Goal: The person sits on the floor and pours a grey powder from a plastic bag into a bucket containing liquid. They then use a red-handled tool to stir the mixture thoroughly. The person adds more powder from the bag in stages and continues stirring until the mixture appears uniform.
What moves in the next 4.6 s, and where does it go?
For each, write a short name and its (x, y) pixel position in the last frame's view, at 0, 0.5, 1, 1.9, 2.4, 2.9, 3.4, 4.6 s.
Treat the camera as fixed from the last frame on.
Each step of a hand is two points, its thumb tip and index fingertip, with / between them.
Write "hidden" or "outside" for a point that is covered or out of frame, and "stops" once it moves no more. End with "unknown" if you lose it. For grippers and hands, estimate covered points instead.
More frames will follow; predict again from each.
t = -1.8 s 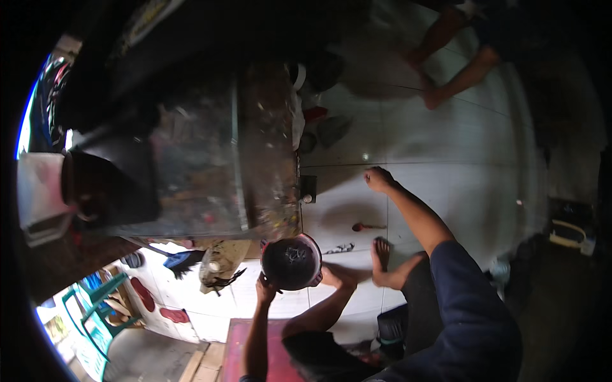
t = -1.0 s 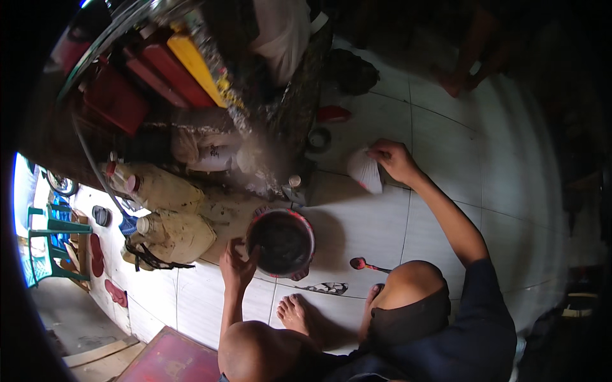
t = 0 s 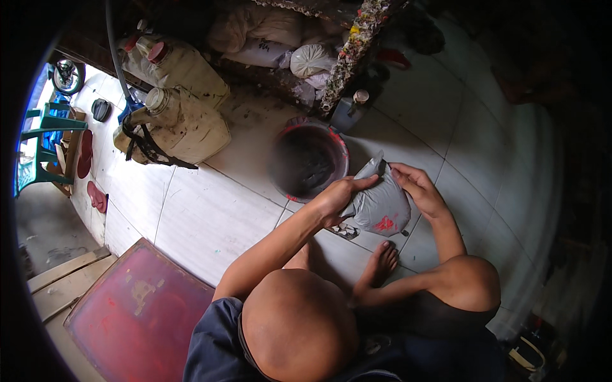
grey-filled plastic bag with red mark: (379, 202) (358, 236) (344, 240) (345, 241) (332, 247) (341, 247) (342, 244) (358, 189)
left hand: (375, 179)/(382, 186) (360, 216)/(364, 215) (345, 242)/(345, 227) (340, 254)/(351, 243) (324, 259)/(316, 237) (318, 261)/(305, 237) (322, 255)/(322, 236) (347, 186)/(353, 183)
right hand: (392, 178)/(385, 164) (375, 208)/(371, 205) (356, 229)/(356, 227) (357, 241)/(353, 241) (388, 237)/(384, 243) (399, 63)/(393, 61) (316, 101)/(315, 90) (335, 182)/(341, 187)

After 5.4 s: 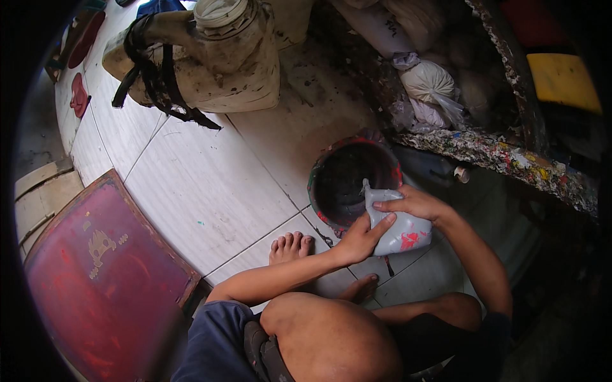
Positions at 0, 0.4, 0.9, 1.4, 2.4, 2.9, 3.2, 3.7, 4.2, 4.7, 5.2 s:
grey-filled plastic bag with red mark: (398, 225) (395, 222) (393, 218) (395, 217) (407, 216) (407, 206) (409, 208) (406, 217) (266, 193) (247, 154) (254, 158)
red-handled spoon: (389, 265) (389, 265) (389, 265) (389, 265) (389, 265) (389, 265) (389, 265) (389, 265) (389, 265) (407, 233) (363, 195)
left hand: (391, 218)/(393, 216) (388, 211)/(390, 222) (379, 202)/(386, 217) (380, 198)/(389, 216) (394, 204)/(395, 214) (393, 192)/(399, 207) (393, 188)/(400, 198) (402, 204)/(399, 200) (269, 204)/(247, 170) (253, 161)/(235, 142) (319, 185)/(309, 161)
right hand: (379, 206)/(378, 208) (374, 205)/(381, 208) (372, 198)/(377, 203) (376, 198)/(378, 198) (374, 197)/(383, 197) (386, 189)/(388, 187) (394, 181)/(409, 188) (407, 184)/(405, 203) (396, 257)/(401, 251) (402, 250)/(408, 245) (379, 209)/(378, 206)

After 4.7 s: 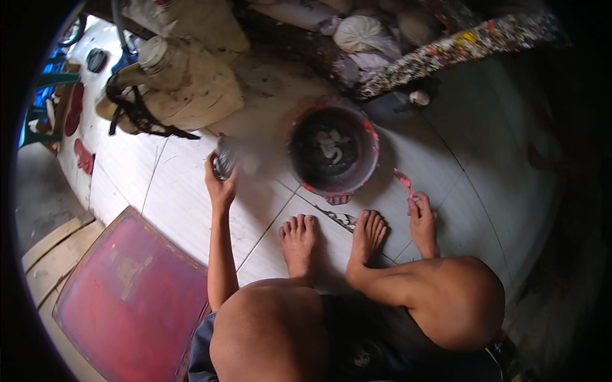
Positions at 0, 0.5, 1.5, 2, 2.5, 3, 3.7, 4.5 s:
red-handled spoon: (406, 186) (339, 158) (349, 163) (349, 145) (349, 141) (341, 139) (363, 162) (355, 167)
left hand: (240, 162)/(221, 152) (299, 163)/(284, 144) (297, 157)/(286, 139) (294, 157)/(288, 139) (293, 157)/(287, 140) (295, 156)/(288, 139) (296, 153)/(291, 139) (293, 152)/(293, 139)
right hand: (409, 206)/(413, 198) (361, 166)/(361, 165) (361, 161)/(364, 159) (359, 144)/(364, 140) (355, 142)/(360, 137) (349, 141)/(355, 139) (375, 164)/(375, 163) (360, 167)/(369, 159)

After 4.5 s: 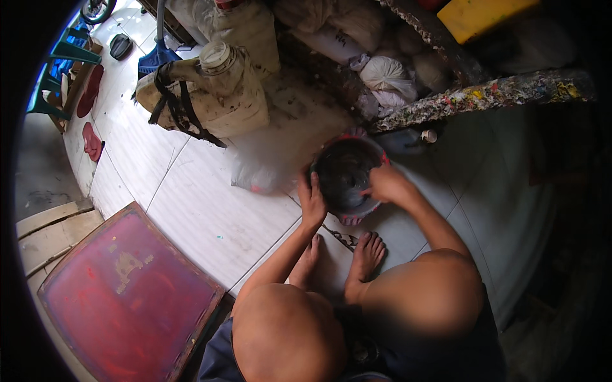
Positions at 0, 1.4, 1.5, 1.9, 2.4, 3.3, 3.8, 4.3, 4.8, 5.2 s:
red plastic bucket: (349, 176) (349, 168) (349, 168) (352, 165) (347, 166) (347, 164) (346, 167) (353, 165) (346, 165) (347, 166)
red-handled spoon: (364, 192) (353, 188) (364, 157) (365, 157) (367, 168) (345, 178) (361, 149) (350, 165) (368, 166) (352, 166)
left hand: (314, 172)/(314, 160) (315, 165)/(314, 153) (317, 167)/(315, 154) (321, 165)/(317, 154) (312, 166)/(309, 155) (312, 164)/(306, 153) (311, 166)/(309, 156) (320, 165)/(318, 155) (312, 163)/(310, 152) (309, 162)/(305, 151)
right hand: (369, 193)/(377, 186) (371, 198)/(359, 186) (378, 172)/(370, 159) (382, 166)/(380, 159) (371, 171)/(375, 170) (355, 184)/(357, 181) (375, 162)/(375, 159) (354, 172)/(356, 174) (378, 172)/(376, 168) (359, 175)/(360, 174)

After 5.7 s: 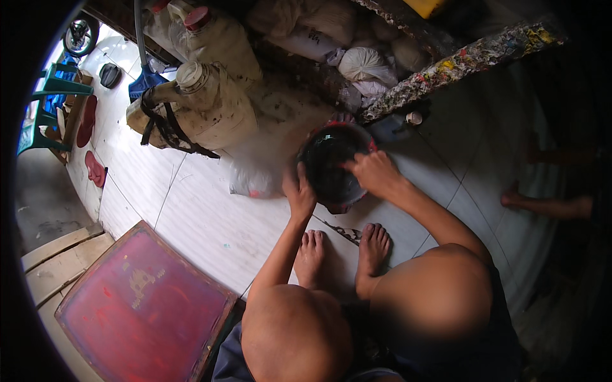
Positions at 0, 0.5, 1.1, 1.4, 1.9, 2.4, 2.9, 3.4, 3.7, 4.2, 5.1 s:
red plastic bucket: (338, 163) (336, 162) (347, 165) (338, 164) (341, 167) (340, 173) (340, 172) (338, 172) (340, 172) stops
red-handled spoon: (343, 164) (364, 158) (343, 166) (361, 155) (360, 174) (348, 185) (345, 176) (346, 167) (332, 146) (337, 159) (345, 182)
left hand: (302, 162)/(300, 150) (299, 161)/(296, 148) (315, 163)/(314, 151) (301, 166)/(300, 153) (302, 163)/(301, 152) (307, 153)/(309, 146) stops
right hand: (356, 170)/(353, 161) (374, 171)/(374, 164) (344, 167)/(348, 168) (367, 157)/(371, 158) (361, 171)/(368, 170) (355, 181)/(360, 179) (347, 176)/(355, 174) (352, 167)/(357, 166) (347, 148)/(342, 141) (376, 175)/(374, 172) (351, 184)/(356, 181)

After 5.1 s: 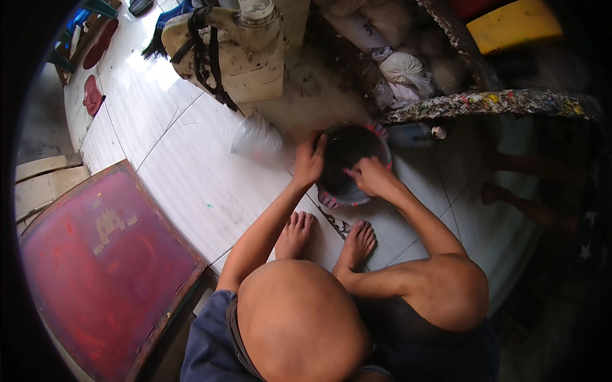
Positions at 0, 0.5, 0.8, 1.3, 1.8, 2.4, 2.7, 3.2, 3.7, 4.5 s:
grey-filled plastic bag with red mark: (257, 140) (257, 140) (257, 140) (257, 140) (257, 140) (257, 140) (257, 140) (257, 140) (251, 139) (322, 216)
red-handled spoon: (347, 172) (360, 146) (349, 153) (354, 186) (366, 152) (362, 178) (366, 163) (371, 164) (364, 162) (378, 155)
left hand: (325, 135)/(326, 130) (327, 136)/(330, 131) (327, 138)/(329, 132) (326, 139)/(327, 134) (326, 139)/(328, 134) (335, 142)/(335, 136) (327, 139)/(327, 133) (316, 139)/(316, 132) (260, 139)/(230, 125) (328, 225)/(321, 195)
right hand: (353, 175)/(358, 175) (362, 162)/(364, 157) (354, 163)/(350, 151) (366, 187)/(356, 180) (377, 166)/(367, 155) (364, 177)/(365, 181) (369, 171)/(370, 173) (378, 171)/(378, 169) (373, 160)/(381, 147) (334, 220)/(319, 194)

